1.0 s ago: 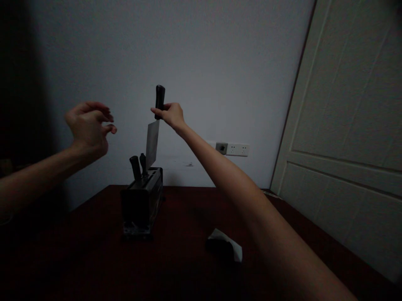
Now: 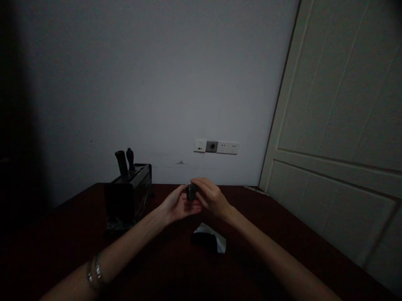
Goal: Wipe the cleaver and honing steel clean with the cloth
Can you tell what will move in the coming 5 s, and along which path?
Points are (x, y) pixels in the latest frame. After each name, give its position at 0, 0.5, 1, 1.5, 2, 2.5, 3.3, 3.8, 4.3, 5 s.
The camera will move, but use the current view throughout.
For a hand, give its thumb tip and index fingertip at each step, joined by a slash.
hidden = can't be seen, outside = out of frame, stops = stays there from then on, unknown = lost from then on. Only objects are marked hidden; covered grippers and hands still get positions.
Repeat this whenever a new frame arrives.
steel cleaver with black handle: (192, 194) (195, 204) (195, 197) (188, 192) (191, 198) (193, 205) (192, 205) (194, 208) (192, 205) (195, 211)
black and white cloth: (209, 239) (209, 239) (207, 236) (205, 234) (204, 238) (207, 179) (195, 184) (195, 187) (190, 202) (197, 179)
left hand: (190, 187)/(196, 194) (195, 200)/(199, 207) (193, 205)/(194, 208) (184, 201)/(188, 206) (181, 210)/(185, 216) (184, 217)/(188, 226) (183, 216)/(186, 227) (185, 219)/(188, 230) (183, 217)/(186, 227) (186, 220)/(189, 232)
right hand: (197, 192)/(189, 183) (198, 214)/(190, 206) (193, 226)/(186, 208) (212, 240)/(205, 225) (213, 245)/(206, 235) (213, 183)/(207, 172) (196, 184)/(192, 180) (196, 187)/(190, 183) (192, 205)/(185, 200) (197, 180)/(192, 175)

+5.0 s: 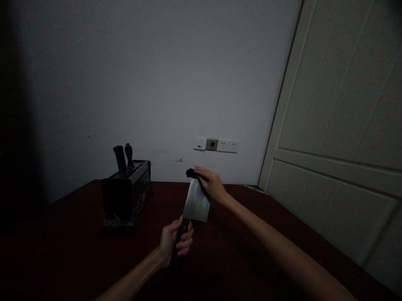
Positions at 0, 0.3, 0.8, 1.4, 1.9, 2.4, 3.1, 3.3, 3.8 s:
black and white cloth: (197, 176) (187, 194) (190, 203) (193, 214) (198, 208) (189, 216) (203, 180) (197, 191) (201, 182)
right hand: (197, 177)/(192, 172) (191, 193)/(184, 187) (195, 206)/(187, 198) (200, 216)/(192, 209) (204, 211)/(196, 203) (194, 217)/(185, 211) (204, 181)/(199, 176) (200, 191)/(194, 185) (203, 182)/(198, 177)

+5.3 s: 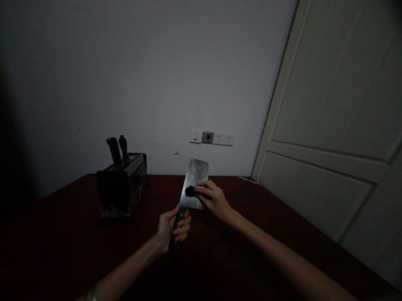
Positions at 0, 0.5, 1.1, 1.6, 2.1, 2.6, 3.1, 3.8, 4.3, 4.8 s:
steel cleaver with black handle: (191, 195) (193, 198) (192, 197) (193, 199) (190, 194) (184, 183) (182, 181) (184, 176) (188, 176) (191, 177)
black and white cloth: (194, 192) (194, 181) (189, 180) (204, 172) (193, 206) (205, 205) (198, 218) (212, 220) stops
left hand: (182, 206)/(185, 217) (184, 209)/(187, 221) (183, 208)/(186, 220) (185, 210)/(186, 222) (180, 206)/(182, 217) (175, 195)/(180, 203) (177, 193)/(183, 199) (184, 188)/(189, 193) (191, 190)/(196, 191) (192, 195)/(198, 193)
right hand: (198, 196)/(192, 192) (195, 183)/(191, 180) (191, 180)/(186, 176) (206, 174)/(202, 170) (198, 212)/(191, 206) (205, 207)/(203, 200) (192, 226)/(195, 214) (199, 196)/(195, 205) (192, 189)/(183, 201) (194, 189)/(188, 205)

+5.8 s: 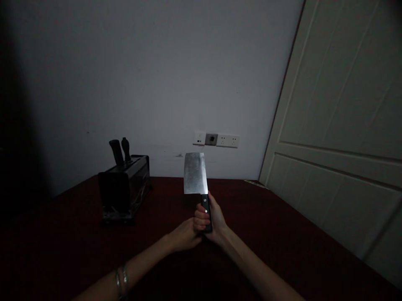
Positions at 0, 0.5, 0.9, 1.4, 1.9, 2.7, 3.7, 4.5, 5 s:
steel cleaver with black handle: (198, 184) (202, 188) (200, 192) (201, 191) (203, 191) (201, 193) (205, 190) (205, 187) (202, 191)
black and white cloth: (188, 195) (178, 183) (198, 179) (204, 185) (205, 186) (205, 168) (205, 172) (197, 166) (197, 165)
left hand: (201, 238)/(209, 234) (175, 185)/(175, 183) (193, 184)/(198, 179) (205, 196)/(213, 186) (205, 195)/(214, 185) (207, 172)/(211, 166) (206, 180)/(212, 173) (200, 172)/(206, 166) (196, 168)/(202, 163)
right hand: (208, 193)/(206, 211) (211, 198)/(211, 216) (210, 202)/(209, 219) (210, 202)/(210, 219) (212, 202)/(211, 218) (211, 204)/(209, 222) (215, 199)/(214, 219) (216, 197)/(215, 217) (212, 202)/(212, 223)

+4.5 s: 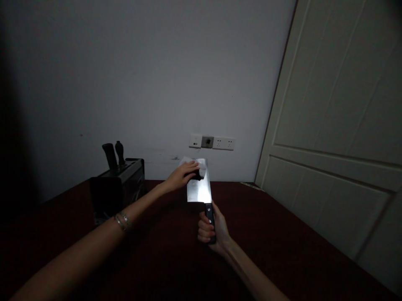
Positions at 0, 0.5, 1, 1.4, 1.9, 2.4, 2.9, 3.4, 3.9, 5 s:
black and white cloth: (193, 170) (192, 168) (196, 171) (201, 184) (203, 193) (200, 193) (197, 192) (202, 191) (187, 178) (176, 175)
left hand: (195, 176)/(202, 170) (192, 172)/(198, 166) (196, 177)/(204, 172) (201, 191)/(210, 185) (203, 202)/(212, 199) (197, 203)/(208, 202) (194, 202)/(206, 203) (200, 199)/(212, 200) (185, 177)/(187, 174) (174, 170)/(173, 165)
right hand: (211, 201)/(211, 222) (208, 206)/(208, 227) (206, 208)/(207, 229) (209, 204)/(210, 224) (213, 201)/(212, 221) (210, 203)/(209, 222) (213, 200)/(212, 223) (210, 202)/(210, 222) (208, 201)/(200, 218) (194, 211)/(200, 217)

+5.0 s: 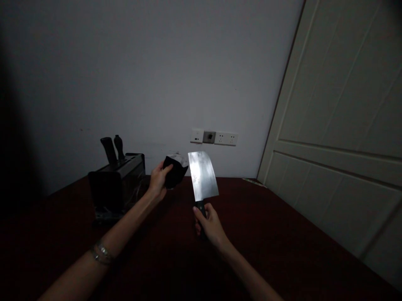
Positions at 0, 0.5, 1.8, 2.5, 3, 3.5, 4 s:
black and white cloth: (175, 170) (196, 187) (199, 194) (201, 194) (208, 187) (188, 205) (188, 216)
left hand: (174, 165)/(173, 160) (199, 196)/(204, 183) (197, 197)/(201, 195) (198, 196)/(202, 195) (206, 190)/(210, 188) (187, 209)/(189, 206) (186, 206)/(189, 190)
right hand: (194, 207)/(200, 212) (195, 206)/(200, 213) (197, 208)/(201, 213) (198, 206)/(202, 212) (199, 205)/(203, 211) (200, 202)/(202, 208) (201, 195)/(200, 202)

